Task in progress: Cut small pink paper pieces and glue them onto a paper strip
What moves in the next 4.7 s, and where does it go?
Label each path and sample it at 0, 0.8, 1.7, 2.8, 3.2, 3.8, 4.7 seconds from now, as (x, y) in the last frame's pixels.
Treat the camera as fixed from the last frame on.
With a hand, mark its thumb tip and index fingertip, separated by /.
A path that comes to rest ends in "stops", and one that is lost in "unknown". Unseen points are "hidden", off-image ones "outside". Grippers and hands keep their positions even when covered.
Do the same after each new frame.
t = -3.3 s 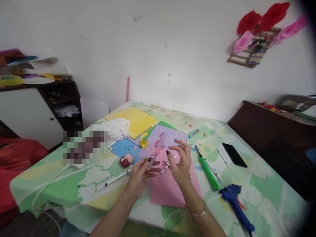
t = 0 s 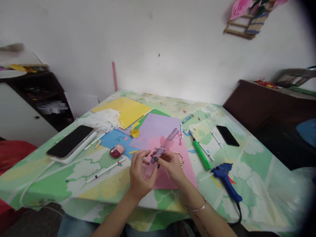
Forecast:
left hand: (155, 164)/(152, 152) (161, 154)/(162, 148) (159, 151)/(159, 147) (159, 148)/(159, 149) (159, 147)/(159, 148) (161, 151)/(160, 147) (159, 149)/(160, 150)
right hand: (156, 159)/(154, 155) (153, 164)/(151, 157) (153, 165)/(150, 159) (154, 163)/(152, 162) (153, 163)/(151, 163) (154, 161)/(154, 161) (156, 161)/(156, 162)

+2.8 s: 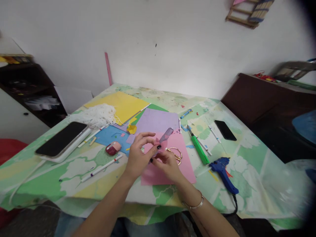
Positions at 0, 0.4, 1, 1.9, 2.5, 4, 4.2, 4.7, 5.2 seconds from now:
left hand: (156, 145)/(157, 146) (157, 144)/(157, 145) (159, 148)/(158, 144) (157, 146)/(158, 146) (156, 144)/(156, 145) (156, 144)/(157, 146) (156, 144)/(156, 146) (158, 147)/(153, 134) (157, 143)/(156, 133)

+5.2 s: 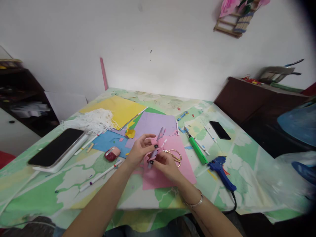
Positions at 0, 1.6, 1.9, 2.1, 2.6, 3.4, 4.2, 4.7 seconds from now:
blue hot glue gun: (221, 171) (243, 171) (208, 174) (178, 176) (174, 172) (174, 174) (173, 176) (172, 176)
left hand: (158, 146)/(156, 136) (152, 147)/(152, 137) (154, 149)/(154, 139) (155, 151)/(154, 139) (155, 153)/(155, 140) (155, 154)/(155, 140) (153, 151)/(154, 139) (154, 154)/(154, 139)
right hand: (151, 162)/(150, 160) (235, 180)/(238, 174) unknown

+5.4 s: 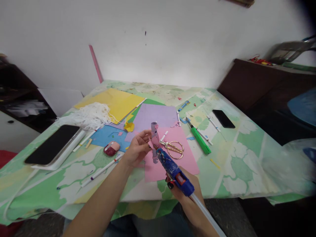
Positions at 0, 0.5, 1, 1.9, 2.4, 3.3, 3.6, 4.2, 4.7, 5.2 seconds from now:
purple dotted paper strip with pink decorations: (155, 141) (153, 141) (152, 140) (154, 141) (153, 136) (172, 121) (168, 122) (169, 128) (171, 131) (170, 131)
blue hot glue gun: (173, 170) (199, 191) (247, 164) (246, 169) stops
left hand: (154, 146)/(154, 133) (151, 142)/(152, 131) (149, 141)/(150, 131) (153, 138)/(152, 128) (153, 138)/(150, 125) (174, 131)/(167, 125) (171, 133)/(165, 128) (170, 139)/(165, 131) stops
right hand: (169, 183)/(168, 180) (184, 192)/(182, 190) (230, 172)/(237, 168) (209, 149)/(207, 142) (153, 156)/(151, 151) (170, 138)/(172, 136) (170, 137)/(170, 133) (171, 136)/(173, 134) (174, 137)/(177, 130) (178, 130)/(177, 128)

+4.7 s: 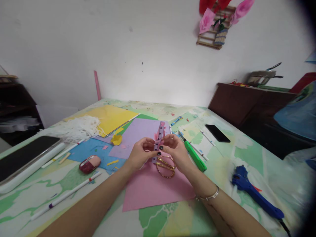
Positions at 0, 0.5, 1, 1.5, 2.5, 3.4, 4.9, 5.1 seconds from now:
purple dotted paper strip with pink decorations: (159, 141) (158, 141) (162, 143) (167, 140) (158, 134) (167, 112) (171, 110) (171, 111)
left hand: (161, 152)/(155, 145) (159, 153)/(155, 144) (163, 155)/(159, 147) (164, 158)/(166, 152) (156, 147)/(158, 145) (168, 119)/(166, 120) (171, 118)/(170, 117) (171, 118)/(170, 117)
right hand: (160, 147)/(166, 140) (166, 140)/(165, 138) (166, 139)/(167, 137) (172, 137)/(172, 135) (178, 133)/(176, 132) (172, 146)/(167, 140) (163, 154)/(158, 149) (163, 153)/(158, 149)

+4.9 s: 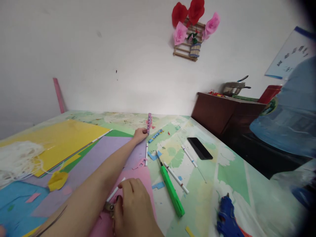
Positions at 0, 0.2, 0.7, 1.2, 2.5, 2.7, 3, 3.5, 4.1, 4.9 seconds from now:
purple dotted paper strip with pink decorations: (149, 123) (150, 124) (148, 124) (148, 124) (148, 123) (148, 123) (148, 123) (146, 123) (145, 123) (142, 123)
right hand: (122, 200)/(116, 192) (122, 200)/(116, 192) (121, 201)/(115, 195) (121, 202)/(115, 196) (119, 204)/(114, 198) (118, 204)/(114, 199) (119, 205)/(115, 199) stops

